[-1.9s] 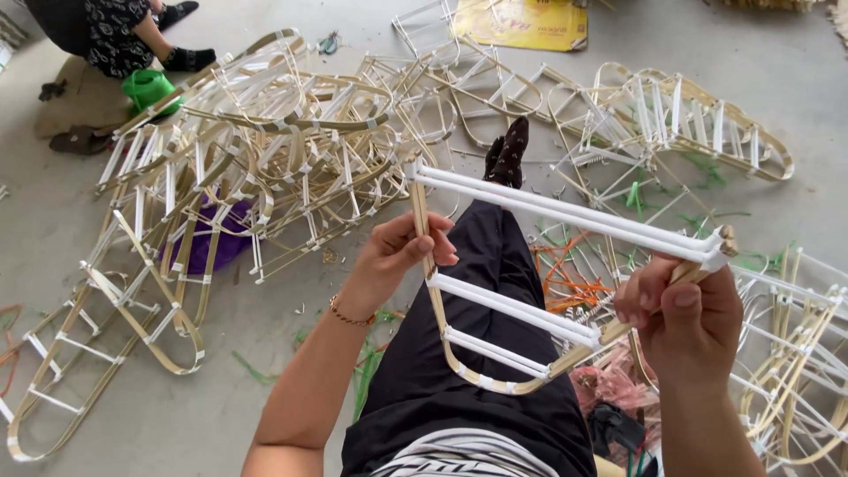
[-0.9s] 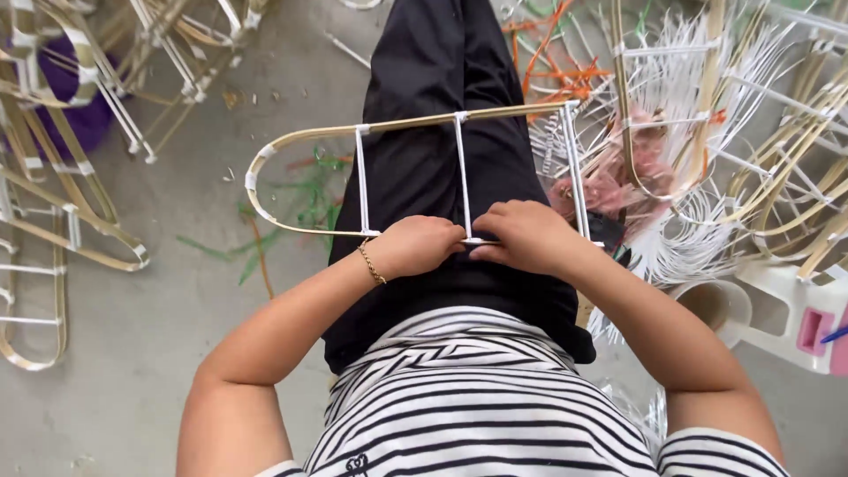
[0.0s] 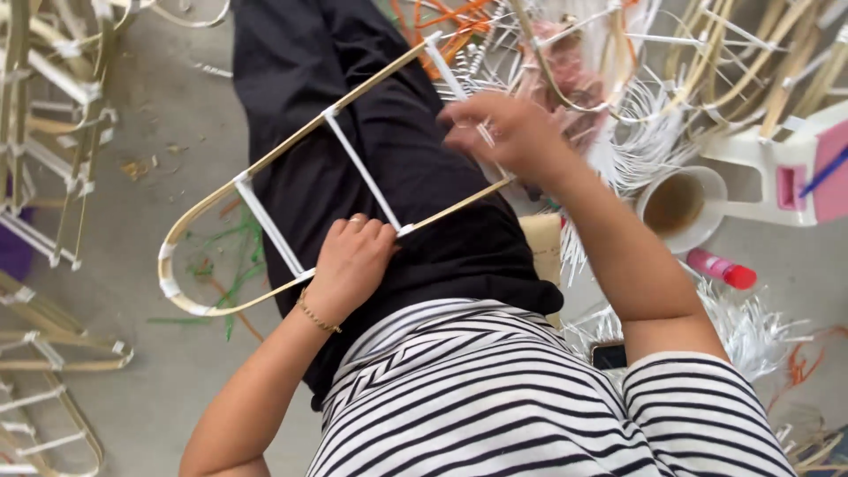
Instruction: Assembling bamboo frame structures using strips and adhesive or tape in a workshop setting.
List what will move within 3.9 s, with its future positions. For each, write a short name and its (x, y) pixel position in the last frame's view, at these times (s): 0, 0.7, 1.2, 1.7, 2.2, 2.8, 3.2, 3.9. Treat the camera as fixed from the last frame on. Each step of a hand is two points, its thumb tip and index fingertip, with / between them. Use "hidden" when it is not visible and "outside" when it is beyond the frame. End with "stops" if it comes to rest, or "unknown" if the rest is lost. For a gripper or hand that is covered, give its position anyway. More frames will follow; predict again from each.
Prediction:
U-shaped bamboo frame with white rungs: (344, 179) (250, 144) (306, 172) (340, 185) (357, 164) (417, 128) (299, 23) (377, 41)
small black cloth: hidden (533, 162) (366, 120) (378, 19) (405, 78) (412, 85) (386, 122) (383, 163)
left hand: (397, 247)/(388, 244) (72, 153)/(103, 148) (329, 167)/(354, 193) (357, 191)/(371, 208) (357, 172)/(367, 188) (367, 166)/(394, 186) (343, 193)/(363, 201) (367, 204)/(379, 202)
right hand: (474, 137)/(463, 121) (535, 162)/(544, 148) (362, 98)/(354, 58) (346, 59)/(349, 37) (391, 66)/(402, 75) (390, 73)/(393, 79) (368, 106)/(370, 64) (351, 127)/(358, 90)

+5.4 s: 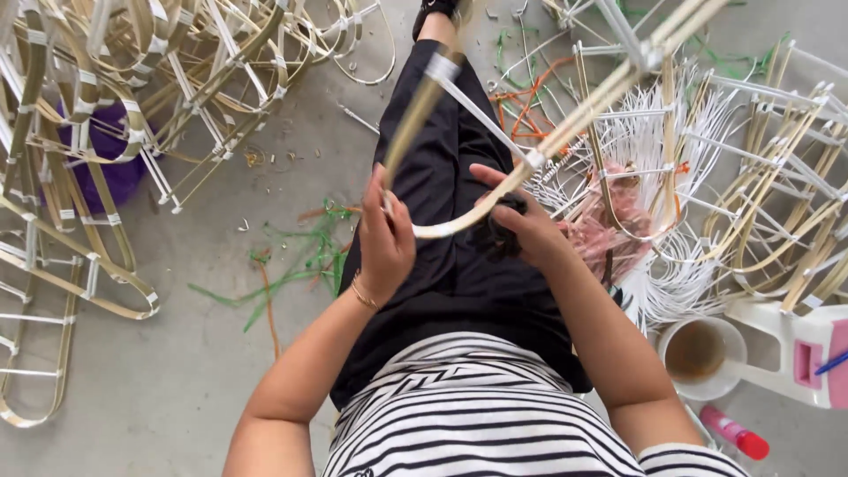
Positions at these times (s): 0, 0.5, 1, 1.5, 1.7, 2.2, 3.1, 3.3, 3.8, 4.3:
U-shaped bamboo frame with white rungs: (510, 106) (529, 117) (572, 106) (633, 122) (631, 143) (543, 136) (556, 203) (555, 201) (248, 41) hidden
small black cloth: (501, 228) (509, 197) (529, 202) (549, 206) (532, 198) (518, 202) (590, 158) (563, 217) (602, 212) (579, 254)
left hand: (403, 208)/(383, 176) (445, 243)/(459, 215) (455, 250)/(465, 229) (433, 260)/(451, 233) (443, 262)/(453, 244) (473, 237)/(475, 248) (458, 276)/(455, 296) (462, 279)/(462, 298) (264, 131)/(281, 142) (406, 180)/(384, 138)
right hand: (494, 220)/(474, 183) (492, 198)/(495, 169) (471, 192)/(486, 178) (534, 180)/(511, 157) (518, 166)/(502, 176) (505, 168)/(498, 163) (581, 127)/(577, 139) (561, 154)/(562, 157) (578, 201)/(580, 205) (574, 258)/(587, 235)

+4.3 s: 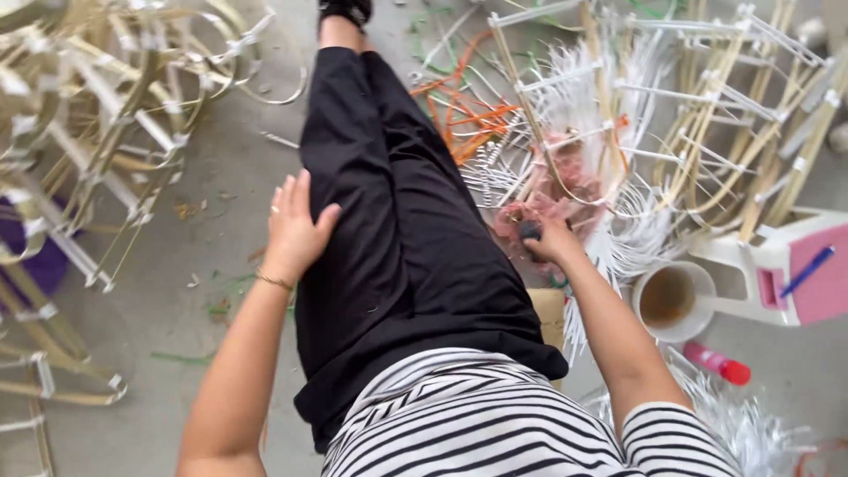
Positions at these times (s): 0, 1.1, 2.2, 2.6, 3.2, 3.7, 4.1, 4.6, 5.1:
U-shaped bamboo frame with white rungs: (559, 99) (411, 88) (393, 157) (391, 167) (364, 199) (504, 132) (524, 131) (525, 120) (408, 153)
left hand: (333, 208)/(299, 170) (387, 209)/(364, 164) (252, 198)/(249, 146) (230, 198)/(239, 146) (228, 211)/(247, 159) (406, 297)/(350, 211) (421, 304)/(361, 218) (424, 307)/(370, 222) (338, 204)/(315, 147)
right hand: (526, 239)/(534, 213) (534, 201)/(507, 215) (456, 206)/(440, 190) (446, 252)/(440, 229) (423, 298)/(427, 276) (505, 178)/(493, 145) (501, 185)/(486, 160) (495, 186)/(478, 165) (478, 190)/(482, 153)

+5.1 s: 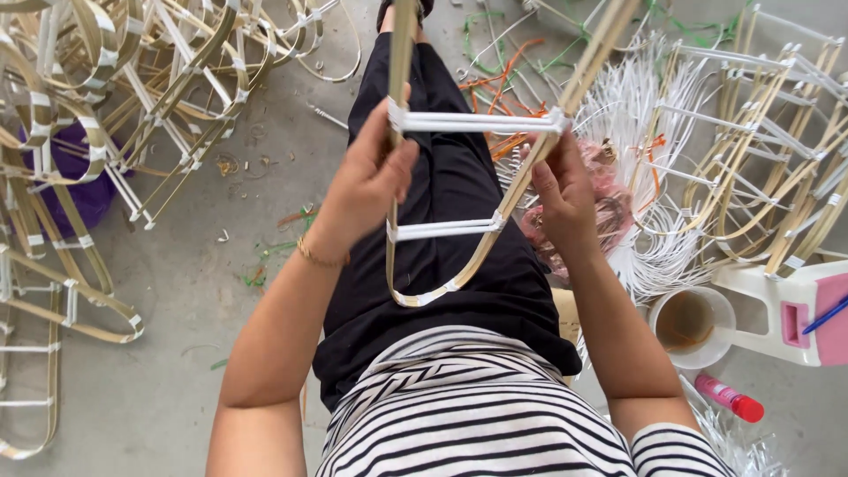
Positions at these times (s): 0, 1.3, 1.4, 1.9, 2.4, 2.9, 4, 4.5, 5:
U-shaped bamboo frame with white rungs: (470, 126) (369, 124) (349, 141) (292, 98) hidden hidden hidden hidden hidden
U-shaped bamboo frame with white rungs: hidden hidden hidden hidden hidden (796, 188) outside (846, 161) hidden
left hand: (416, 150)/(403, 93) (278, 158)/(288, 109) (271, 163)/(279, 116) (252, 177)/(282, 156) (352, 165)/(311, 118) (404, 196)/(379, 158) (401, 203)/(381, 168) (400, 200)/(382, 167) (389, 204)/(358, 202)
right hand: (544, 162)/(550, 128) (467, 265)/(470, 188) (458, 277)/(452, 212) (480, 248)/(480, 197) (475, 253)/(478, 216) (543, 210)/(543, 202) outside (496, 227)/(510, 202) (454, 238)/(458, 198)

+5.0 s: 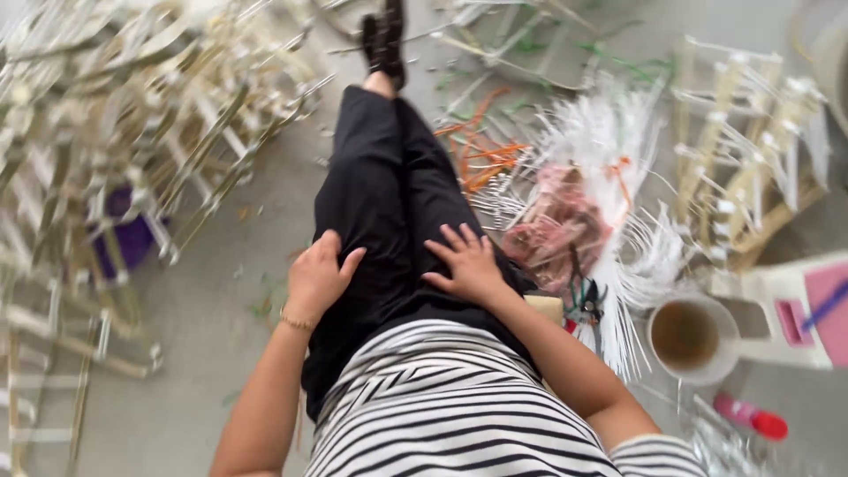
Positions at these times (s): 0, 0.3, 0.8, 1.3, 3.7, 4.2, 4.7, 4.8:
bunch of bamboo frames: hidden hidden (437, 12) (437, 12) outside (287, 9) stops
bunch of bamboo frames: hidden hidden outside outside outside outside (583, 43) (569, 56)
left hand: (361, 251)/(334, 251) (350, 297)/(322, 291) (409, 375)/(408, 359) (416, 288)/(424, 280) unknown
right hand: (427, 280)/(429, 243) (425, 284)/(426, 250) (453, 293)/(448, 274) (527, 133)/(524, 107) (475, 79)/(484, 83) (487, 114)/(487, 112) (585, 26)/(584, 32) (571, 44)/(570, 49)

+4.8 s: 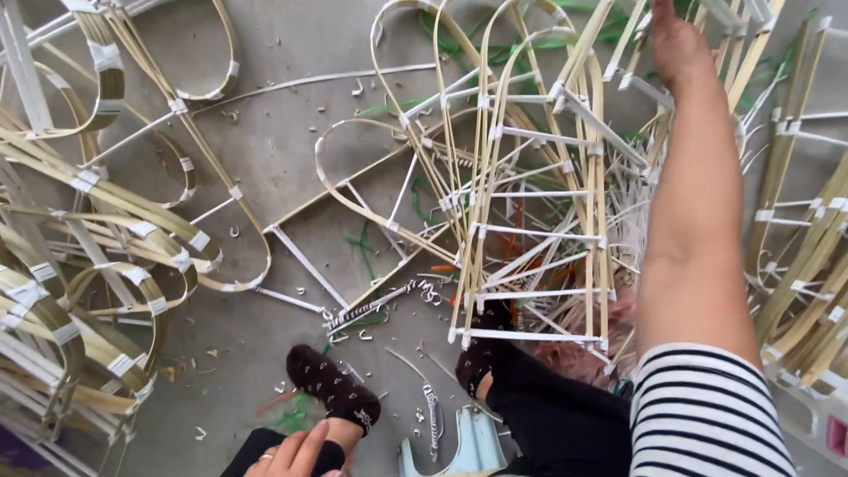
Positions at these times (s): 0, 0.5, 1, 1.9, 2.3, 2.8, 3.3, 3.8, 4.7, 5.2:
bunch of bamboo frames: (649, 46) (525, 198) outside outside stops
left hand: (327, 454)/(317, 422) outside outside (277, 366)/(257, 350) (280, 384)/(270, 350) (286, 372)/(275, 337) (234, 434)/(243, 369) outside outside outside
right hand: (658, 22)/(651, 15) (478, 314)/(480, 297) outside outside outside outside outside outside outside outside

